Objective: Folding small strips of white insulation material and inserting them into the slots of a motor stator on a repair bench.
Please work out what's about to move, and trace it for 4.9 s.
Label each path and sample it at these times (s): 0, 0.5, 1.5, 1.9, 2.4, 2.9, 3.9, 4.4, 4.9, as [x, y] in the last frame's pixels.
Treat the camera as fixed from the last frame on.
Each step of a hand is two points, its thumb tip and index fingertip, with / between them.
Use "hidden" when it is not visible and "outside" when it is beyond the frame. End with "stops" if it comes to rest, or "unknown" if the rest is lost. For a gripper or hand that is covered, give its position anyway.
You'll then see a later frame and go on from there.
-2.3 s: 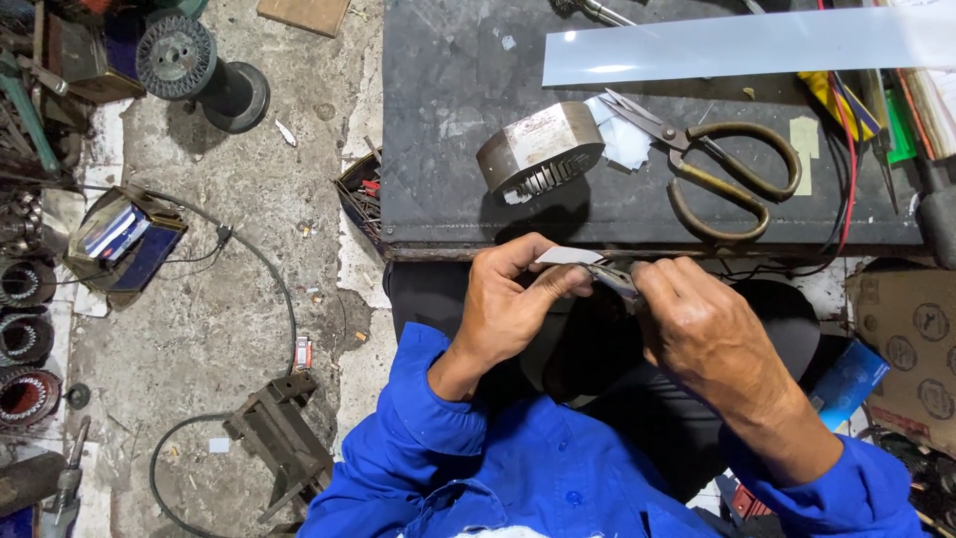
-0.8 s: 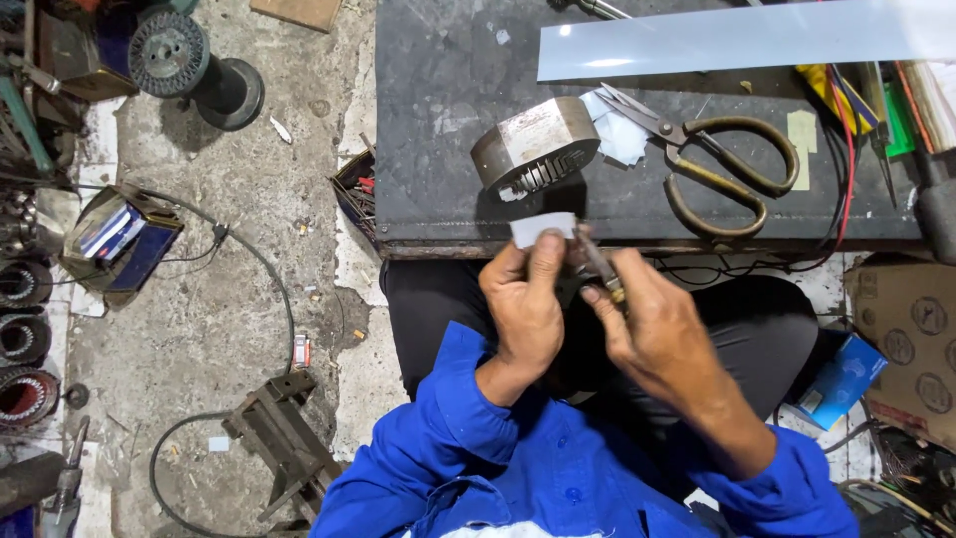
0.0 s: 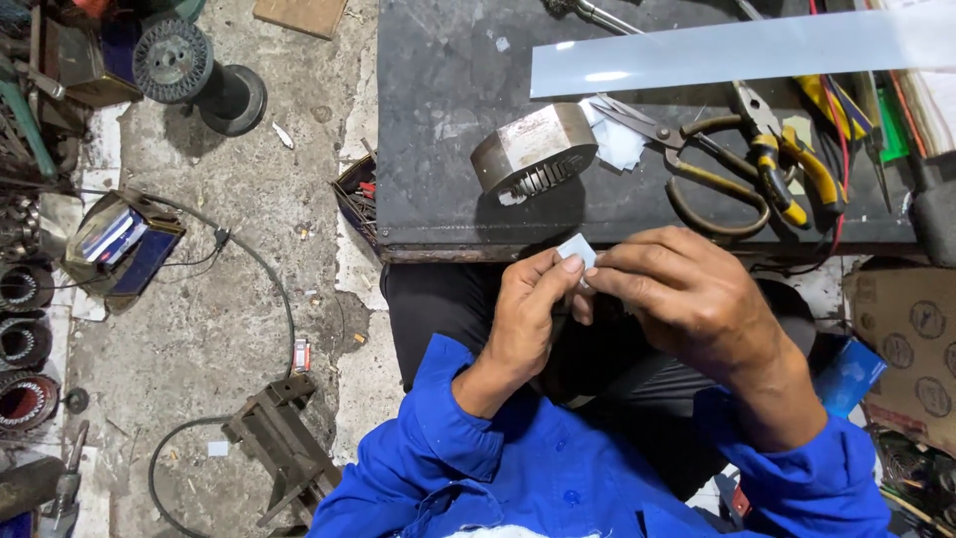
small white insulation strip: [577, 253] [607, 284] [602, 304] [617, 318] [631, 289] [621, 296] [600, 307] [583, 279] [572, 254]
left hand: [577, 260]/[586, 287] [610, 298]/[601, 283] [593, 315]/[604, 315] [611, 313]/[605, 313] [629, 291]/[626, 274] [609, 294]/[618, 292] [590, 319]/[604, 312] [572, 285]/[580, 292] [563, 259]/[560, 256]
right hand: [621, 285]/[593, 273] [623, 292]/[616, 288] [625, 293]/[624, 299] [592, 314]/[596, 305] [640, 283]/[650, 272] [630, 292]/[632, 289] [605, 302]/[612, 319] [618, 292]/[617, 293] [574, 286]/[575, 257]

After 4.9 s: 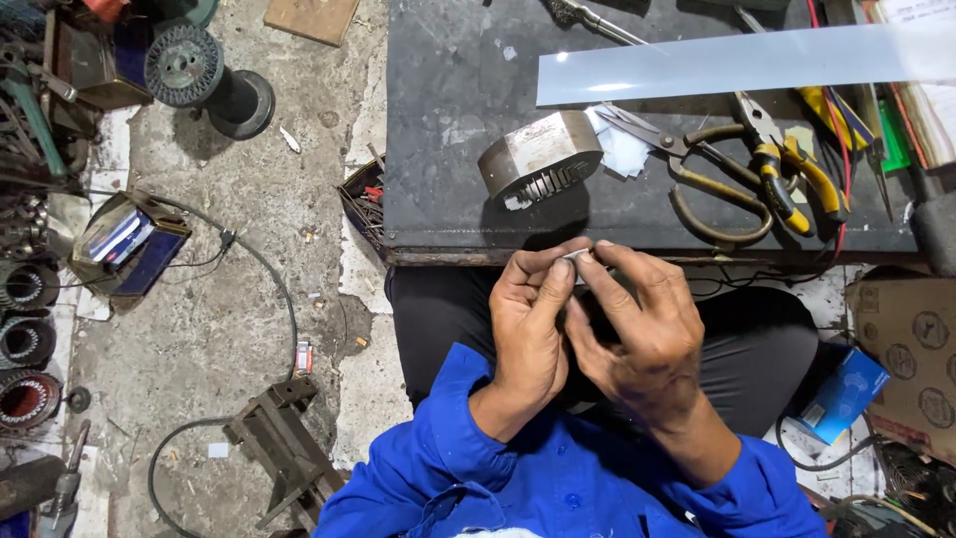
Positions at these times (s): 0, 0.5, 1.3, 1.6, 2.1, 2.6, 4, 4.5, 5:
small white insulation strip: [575, 257] [580, 277] [569, 285] [572, 282] [571, 231] [534, 204] [518, 201] stops
slotted steel motor stator: [541, 158] [541, 158] [541, 158] [541, 158] [541, 158] [508, 148] [512, 165] stops
left hand: [566, 262]/[564, 259] [594, 295]/[570, 281] [568, 289]/[542, 289] [555, 275]/[530, 280] [551, 219]/[487, 129] [482, 163]/[462, 124] [504, 200]/[478, 151] [503, 196]/[485, 142] [498, 194]/[486, 138]
right hand: [577, 289]/[578, 260] [583, 293]/[575, 278] [562, 298]/[568, 267] [553, 298]/[561, 256] [573, 244]/[582, 218] [542, 206]/[542, 195] [537, 215]/[541, 231] [533, 225]/[538, 233] [537, 213]/[545, 216]

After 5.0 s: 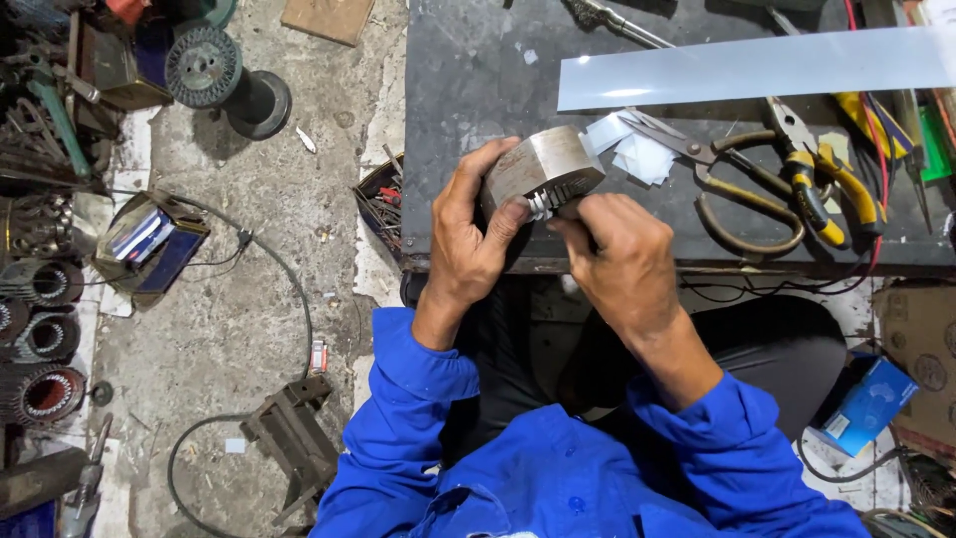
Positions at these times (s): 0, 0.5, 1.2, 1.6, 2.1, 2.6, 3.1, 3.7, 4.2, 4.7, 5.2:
small white insulation strip: [541, 206] [540, 206] [549, 201] [554, 197] [556, 199] [557, 200] [559, 199] hidden hidden hidden hidden
slotted steel motor stator: [542, 173] [543, 175] [549, 173] [555, 167] [568, 163] [558, 165] [559, 165] [564, 165] [554, 146] [552, 142] [560, 159]
large brass-handled scissors: [724, 169] [724, 169] [724, 169] [724, 169] [724, 169] [724, 169] [724, 169] [724, 169] [720, 152] [734, 150] [732, 152]
left hand: [522, 203]/[509, 144] [522, 204]/[512, 148] [533, 200]/[521, 141] [543, 191]/[528, 134] [485, 134]/[531, 139] [539, 163]/[538, 172] [543, 176]/[539, 178] [558, 228]/[541, 130] [525, 168]/[511, 97] [519, 154]/[510, 94] [540, 192]/[527, 138]
right hand: [559, 219]/[568, 223] [562, 218]/[570, 218] [561, 216]/[561, 229] [567, 211]/[564, 221] [562, 213]/[567, 215] [562, 208]/[583, 233] [565, 207]/[578, 225] [661, 159]/[664, 134] [690, 174]/[661, 138] [645, 187]/[666, 160] [625, 198]/[652, 131]

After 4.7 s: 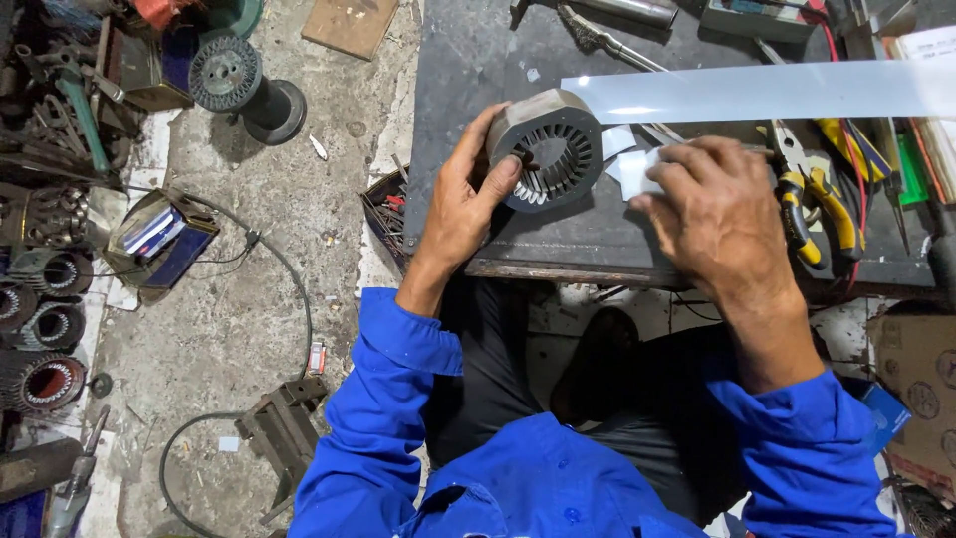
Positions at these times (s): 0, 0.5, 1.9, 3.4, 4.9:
small white insulation strip: hidden hidden [656, 236] [602, 299] [579, 297]
slotted steel motor stator: [545, 151] [554, 168] stops
left hand: [514, 160]/[509, 106] [533, 196]/[523, 147] [557, 267]/[591, 254] [603, 289]/[606, 283] [605, 281]/[612, 283]
right hand: [634, 198]/[655, 175] [614, 208]/[641, 147] [646, 294]/[652, 265] [609, 310]/[605, 299] [620, 297]/[615, 293]

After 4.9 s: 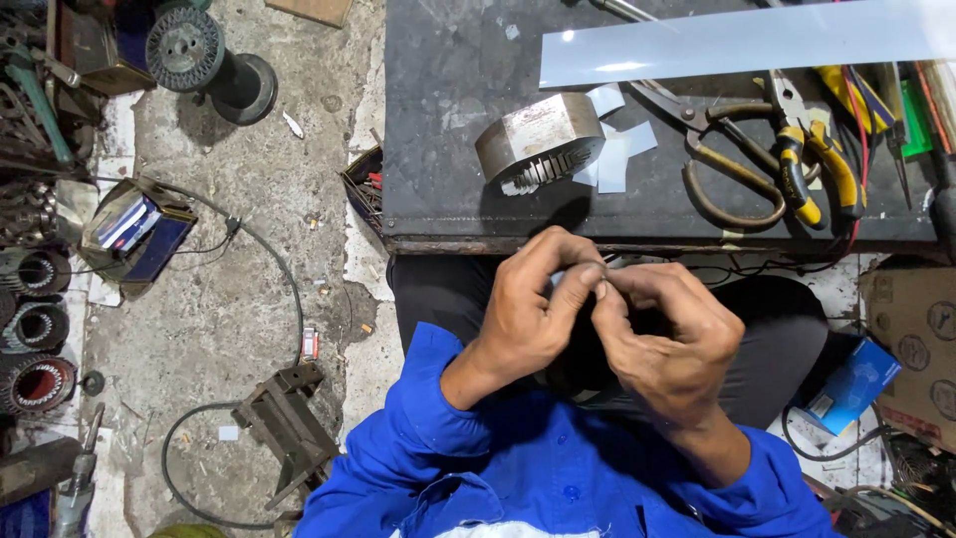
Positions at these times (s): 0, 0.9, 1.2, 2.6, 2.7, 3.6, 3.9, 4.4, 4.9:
small white insulation strip: [568, 279] [614, 281] [611, 294] [602, 293] [600, 288] [597, 294] [593, 291] [591, 284] [579, 282]
left hand: [595, 261]/[603, 262] [614, 280]/[614, 268] [610, 289]/[612, 285] [603, 291]/[602, 267] [600, 289]/[603, 267] [582, 295]/[589, 287] [577, 287]/[584, 280] [586, 291]/[588, 281] [574, 268]/[578, 268]
right hand: [611, 277]/[606, 273] [617, 283]/[624, 282] [610, 296]/[619, 295] [604, 297]/[611, 303] [621, 286]/[623, 288] [610, 305]/[603, 295] [600, 296]/[600, 285] [601, 284]/[599, 287] [595, 282]/[594, 277]

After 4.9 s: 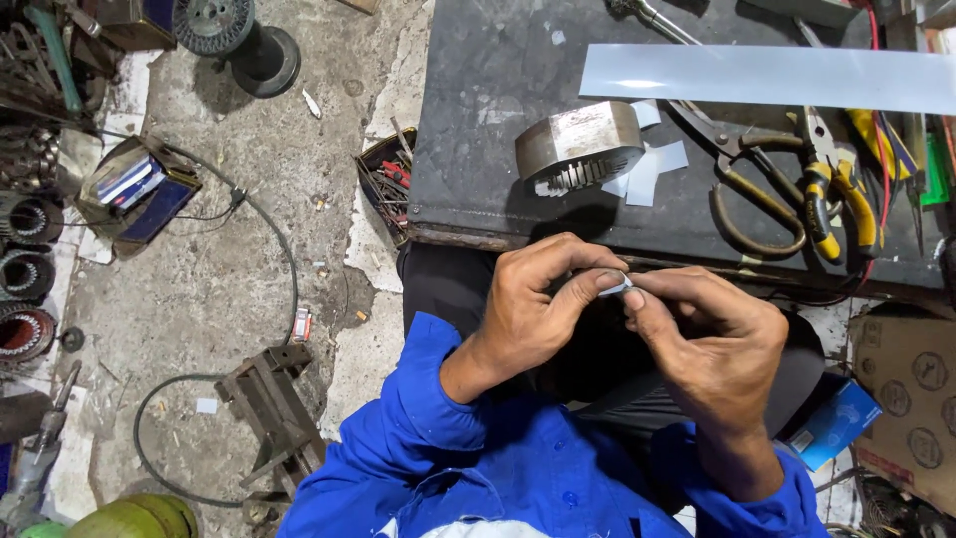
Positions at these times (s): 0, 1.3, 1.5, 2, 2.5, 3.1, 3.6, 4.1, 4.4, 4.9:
yellow-handled needle-nose pliers: [828, 173] [828, 173] [828, 173] [828, 173] [824, 169] [830, 177] [843, 239] [692, 272] [682, 282] [692, 286]
small white insulation strip: [615, 285] [632, 284] [606, 291] [589, 294] [540, 241] [543, 228] [559, 238] [578, 247] [575, 252] [593, 249]
left hand: [614, 271]/[617, 272] [629, 280]/[632, 277] [639, 298]/[632, 280] [625, 306]/[621, 287] [565, 240]/[570, 234] [566, 236]/[571, 221] [582, 246]/[588, 238] [602, 254]/[602, 247] [605, 257]/[596, 255] [619, 266]/[618, 260]
right hand: [630, 288]/[629, 283] [643, 284]/[638, 287] [640, 280]/[638, 288] [743, 196]/[777, 154] [762, 208]/[782, 160] [808, 200]/[869, 157] [811, 256]/[806, 211] [710, 272]/[680, 232] [700, 284]/[682, 269] [714, 291]/[686, 262]

